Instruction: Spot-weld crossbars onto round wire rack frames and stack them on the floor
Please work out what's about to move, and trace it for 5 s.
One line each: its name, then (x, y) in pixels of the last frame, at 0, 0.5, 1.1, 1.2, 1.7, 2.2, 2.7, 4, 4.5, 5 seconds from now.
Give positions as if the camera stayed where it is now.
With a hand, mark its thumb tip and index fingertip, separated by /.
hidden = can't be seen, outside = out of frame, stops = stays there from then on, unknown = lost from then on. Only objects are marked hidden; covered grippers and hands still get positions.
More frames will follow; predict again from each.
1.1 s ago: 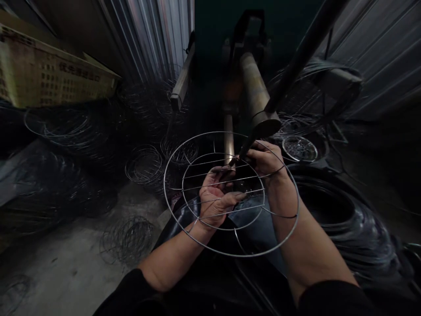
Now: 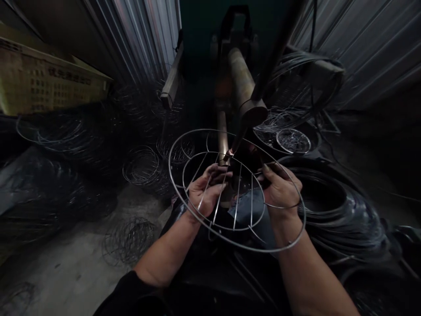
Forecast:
round wire rack: (230, 190) (230, 196) (225, 196) (224, 197) (234, 203) (236, 202) (246, 223) (123, 245) (116, 244) (116, 244)
left hand: (226, 186)/(217, 167) (217, 181)/(215, 169) (215, 181)/(234, 173) (217, 183)/(233, 173) (222, 188)/(236, 180) (185, 207)/(187, 200) (207, 254)/(213, 230) (123, 250)/(121, 247) (148, 193)/(144, 187) (154, 175)/(152, 173)
right hand: (261, 165)/(267, 164) (264, 162)/(270, 160) (263, 165)/(267, 163) (264, 167)/(269, 165) (262, 183)/(268, 173) (274, 197)/(278, 191) (275, 211)/(274, 203) unknown

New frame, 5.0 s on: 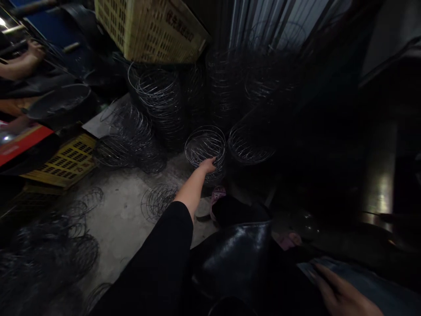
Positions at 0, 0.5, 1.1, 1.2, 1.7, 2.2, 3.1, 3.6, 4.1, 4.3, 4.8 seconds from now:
round wire rack: (205, 147) (214, 140) (337, 286) (355, 291) outside outside (405, 287) (386, 279) (386, 286) (373, 249) (365, 250)
left hand: (217, 160)/(214, 157) (213, 145)/(212, 143) unknown
right hand: (317, 275)/(311, 268) (322, 273)/(322, 256) outside outside unknown

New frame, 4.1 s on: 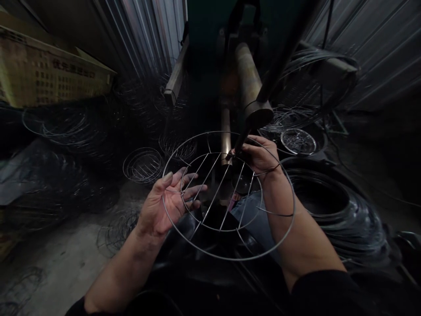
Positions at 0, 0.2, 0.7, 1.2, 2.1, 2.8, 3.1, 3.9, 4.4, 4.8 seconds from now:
round wire rack: (225, 194) (214, 180) (211, 182) (207, 178) (210, 175) (208, 180) (208, 178) (208, 173) (214, 184) (213, 179)
left hand: (174, 175)/(187, 169) (169, 175)/(178, 166) (169, 186)/(174, 170) (166, 181)/(171, 168) (189, 161)/(207, 163) (196, 157)/(213, 154) (195, 155)/(212, 153) (199, 165)/(214, 152) (214, 188)/(208, 160) (213, 183)/(202, 158)
right hand: (240, 145)/(244, 139) (253, 162)/(256, 149) (242, 154)/(247, 151) (240, 146)/(241, 147) (256, 182)/(260, 171) (240, 151)/(242, 150) (239, 146)/(239, 148) (256, 177)/(259, 169) (245, 149)/(248, 146) (236, 142)/(237, 138)

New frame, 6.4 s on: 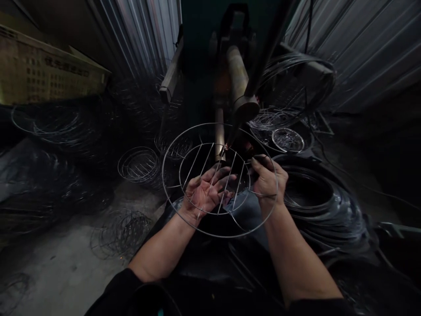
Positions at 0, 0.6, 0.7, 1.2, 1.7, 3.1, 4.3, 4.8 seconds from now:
round wire rack: (217, 179) (204, 171) (204, 171) (206, 171) (204, 168) (201, 164) (217, 184) (214, 183)
left hand: (203, 177)/(222, 165) (192, 173)/(205, 158) (192, 172)/(205, 157) (195, 175)/(205, 158) (189, 164)/(206, 155) (199, 171)/(198, 149) (217, 192)/(216, 159) (221, 190)/(207, 159)
right hand: (251, 160)/(256, 158) (231, 143)/(233, 141) (230, 141)/(231, 138) (225, 140)/(229, 138) (246, 169)/(251, 160) (232, 138)/(235, 137) (249, 156)/(255, 155) (229, 142)/(231, 138)

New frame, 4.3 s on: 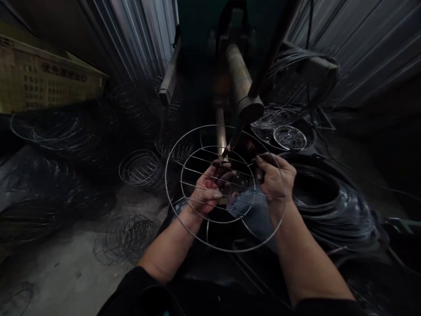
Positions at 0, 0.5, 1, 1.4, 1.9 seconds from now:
left hand: (224, 195)/(220, 161) (227, 193)/(211, 161) (230, 189)/(210, 160) (234, 194)/(213, 161) (234, 195)/(216, 163)
right hand: (254, 156)/(260, 154) (232, 142)/(235, 138) (229, 138)/(232, 136) (234, 142)/(237, 138) (278, 195)/(283, 182)

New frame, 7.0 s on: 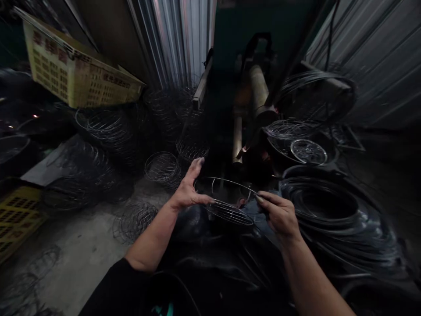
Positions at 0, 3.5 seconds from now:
left hand: (212, 202)/(205, 161) (190, 186)/(207, 189)
right hand: (257, 197)/(256, 192) (253, 220)/(245, 219)

